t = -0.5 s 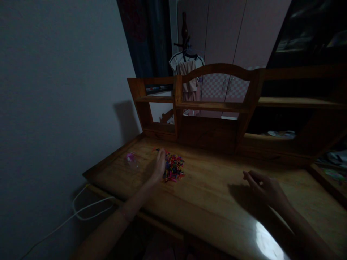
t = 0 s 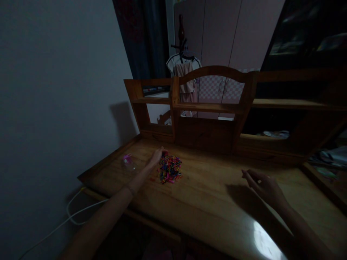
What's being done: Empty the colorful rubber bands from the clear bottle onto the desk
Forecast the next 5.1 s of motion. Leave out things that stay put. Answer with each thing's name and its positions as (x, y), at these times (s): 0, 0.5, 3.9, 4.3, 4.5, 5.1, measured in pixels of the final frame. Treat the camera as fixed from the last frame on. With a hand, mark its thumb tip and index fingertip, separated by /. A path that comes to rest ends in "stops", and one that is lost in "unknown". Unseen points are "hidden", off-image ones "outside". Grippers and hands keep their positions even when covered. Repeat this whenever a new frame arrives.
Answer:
clear bottle with pink cap: (129, 164) (129, 164) hidden (136, 164) (178, 167) (233, 171)

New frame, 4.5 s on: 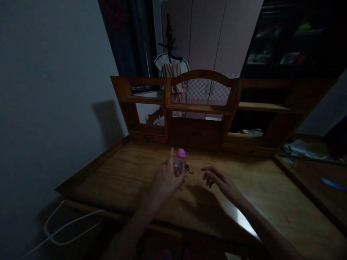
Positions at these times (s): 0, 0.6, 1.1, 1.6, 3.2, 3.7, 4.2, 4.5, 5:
clear bottle with pink cap: (179, 166) (224, 166) (223, 179) (234, 176) (224, 170) stops
pile of colorful rubber bands: (184, 172) (184, 172) (174, 176) (172, 176) (173, 174) (176, 174) (177, 173) (178, 174) (187, 182)
left hand: (184, 169)/(173, 151) (178, 177)/(167, 160) (178, 190)/(170, 167) (171, 194)/(171, 195) (178, 192)/(183, 189) (164, 172)/(163, 169) (167, 159)/(169, 157) (179, 155)/(184, 159) (189, 161)/(194, 167)
right hand: (209, 173)/(203, 173) (219, 164)/(225, 167) (208, 156)/(215, 155) (174, 158)/(177, 158) (221, 160)/(222, 152) (193, 167)/(192, 172) (185, 180)/(189, 162) (177, 192)/(185, 163) (190, 186)/(193, 164)

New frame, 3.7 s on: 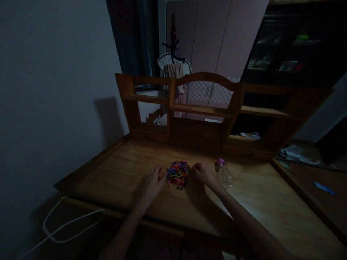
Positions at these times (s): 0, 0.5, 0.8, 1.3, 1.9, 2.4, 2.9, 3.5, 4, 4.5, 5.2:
pile of colorful rubber bands: (178, 174) (179, 173) (179, 174) (188, 182) (190, 182) (192, 183) (194, 181) (198, 182) (196, 180) (193, 178) (191, 180)
left hand: (166, 172)/(164, 168) (168, 159)/(170, 157) (180, 155)/(185, 159) (191, 161)/(195, 167) (176, 177)/(176, 172) (186, 184)/(188, 190) (176, 181)/(177, 187) (199, 171)/(201, 171) (195, 175)/(198, 169) (190, 158)/(192, 160) (193, 164)/(194, 165)
right hand: (194, 167)/(192, 172) (187, 180)/(191, 162) (178, 192)/(187, 163) (190, 186)/(195, 164) (204, 180)/(205, 167) (210, 176)/(206, 168) (200, 212)/(194, 210) (211, 197)/(201, 189) (201, 190)/(198, 164) (204, 175)/(199, 170) (200, 175)/(195, 166)

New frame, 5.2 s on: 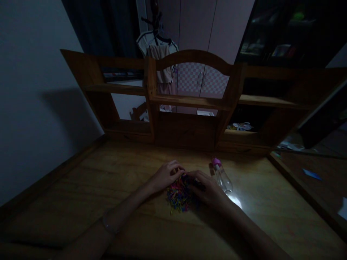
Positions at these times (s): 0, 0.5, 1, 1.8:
left hand: (184, 171)/(185, 172) (178, 183)/(180, 177) (176, 167)/(181, 166) (178, 164)/(180, 163)
right hand: (192, 187)/(186, 175) (194, 184)/(189, 180) (195, 182)/(189, 179) (197, 179)/(190, 175)

